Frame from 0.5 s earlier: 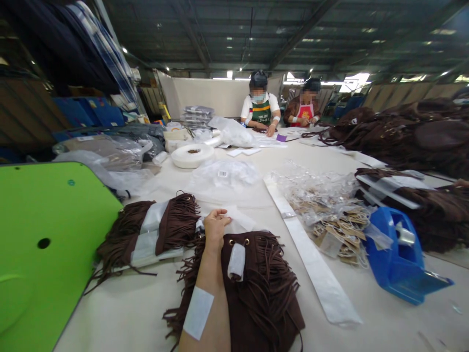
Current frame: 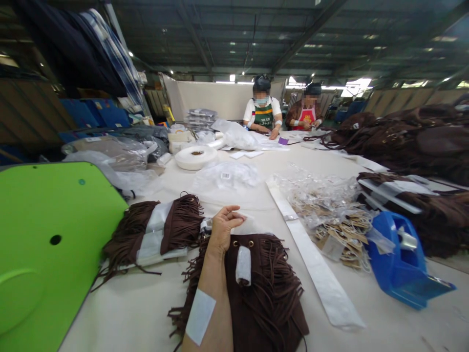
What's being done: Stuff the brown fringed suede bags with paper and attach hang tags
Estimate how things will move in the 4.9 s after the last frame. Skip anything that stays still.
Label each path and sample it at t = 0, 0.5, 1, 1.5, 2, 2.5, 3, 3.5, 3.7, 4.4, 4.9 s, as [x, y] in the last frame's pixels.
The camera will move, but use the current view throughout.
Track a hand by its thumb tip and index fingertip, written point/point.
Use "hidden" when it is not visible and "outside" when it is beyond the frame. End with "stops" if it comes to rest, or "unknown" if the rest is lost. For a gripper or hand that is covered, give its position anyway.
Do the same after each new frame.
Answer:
translucent white paper strip: [240, 219] [249, 241] [244, 257] [244, 256] [249, 257] [254, 266] [252, 269] [252, 279] [252, 281] [253, 272] [251, 281]
left hand: [244, 219]/[238, 208] [247, 254]/[247, 232] [243, 275]/[240, 253] [240, 274]/[236, 252] [234, 285]/[240, 258] [233, 247]/[241, 241] [241, 235]/[248, 232] [240, 241]/[250, 236] [229, 252]/[240, 237] outside/[247, 350] [225, 302]/[235, 273]

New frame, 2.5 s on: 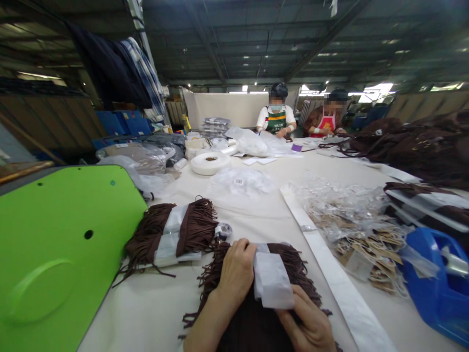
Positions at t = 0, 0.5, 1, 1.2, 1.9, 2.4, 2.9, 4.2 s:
translucent white paper strip: [271, 278] [269, 281] [269, 292] [269, 294] [272, 284] [269, 295] [265, 295] [272, 306]
left hand: [247, 255]/[256, 249] [255, 243]/[263, 241] [255, 250]/[265, 245] [244, 260]/[256, 246] outside [242, 314]/[252, 283] outside/[274, 337] outside/[283, 341]
right hand: [278, 306]/[268, 302] [277, 309]/[263, 297] [274, 322]/[258, 309] [276, 324]/[259, 314] [278, 316]/[272, 305] [277, 332]/[260, 319] outside outside

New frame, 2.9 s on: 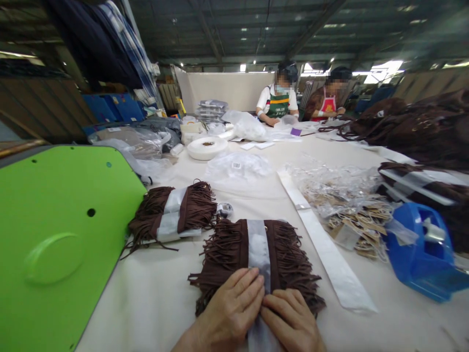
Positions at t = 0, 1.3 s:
translucent white paper strip: [259, 262] [265, 271]
right hand: [272, 317]/[258, 311] outside

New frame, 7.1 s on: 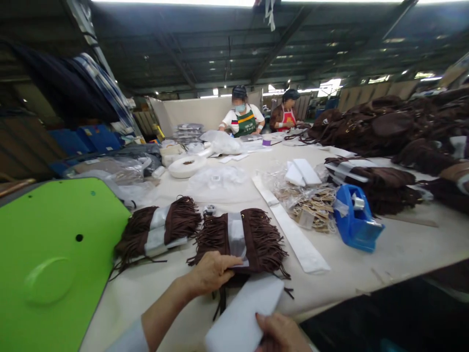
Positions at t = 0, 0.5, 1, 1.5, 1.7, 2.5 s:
translucent white paper strip: [237, 241] [238, 236] [237, 236] [237, 244] [237, 247] [236, 252]
white rectangular foam pad: [297, 259] [260, 290] [248, 281] [260, 274] stops
left hand: [230, 271]/[244, 264] [222, 272]/[245, 265] [225, 272]/[244, 267] [231, 279]/[244, 268] [234, 283]/[244, 267] [235, 283]/[245, 269]

